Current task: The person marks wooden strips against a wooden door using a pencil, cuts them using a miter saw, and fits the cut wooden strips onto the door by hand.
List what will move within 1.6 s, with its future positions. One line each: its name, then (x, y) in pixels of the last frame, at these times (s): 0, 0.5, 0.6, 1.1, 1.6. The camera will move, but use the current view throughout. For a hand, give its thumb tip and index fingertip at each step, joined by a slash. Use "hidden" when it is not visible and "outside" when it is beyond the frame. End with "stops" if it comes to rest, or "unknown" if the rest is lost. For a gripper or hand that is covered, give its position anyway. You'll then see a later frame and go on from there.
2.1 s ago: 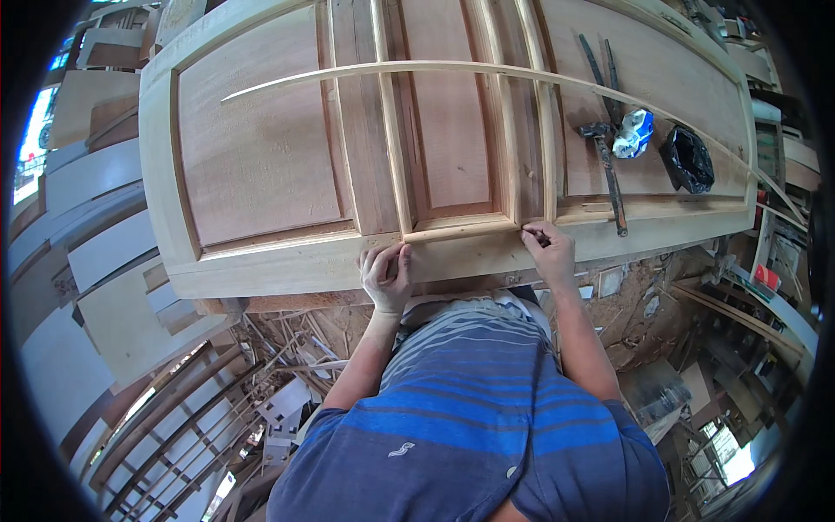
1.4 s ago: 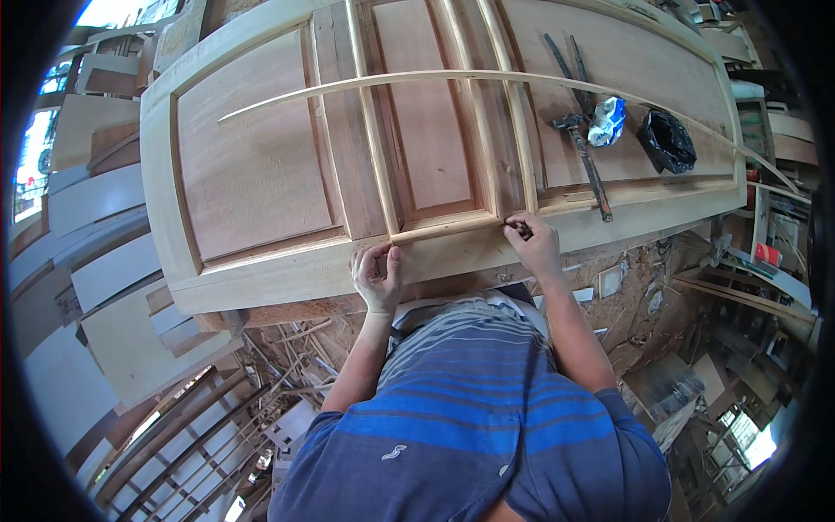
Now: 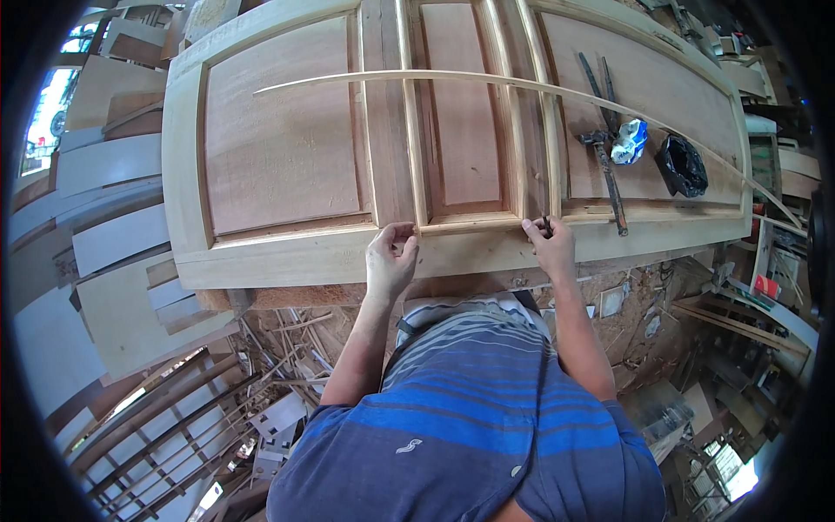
left hand: (412, 239)/(408, 226) (425, 237)/(412, 232) (428, 237)/(417, 227) (433, 235)/(427, 222) (451, 233)/(457, 244)

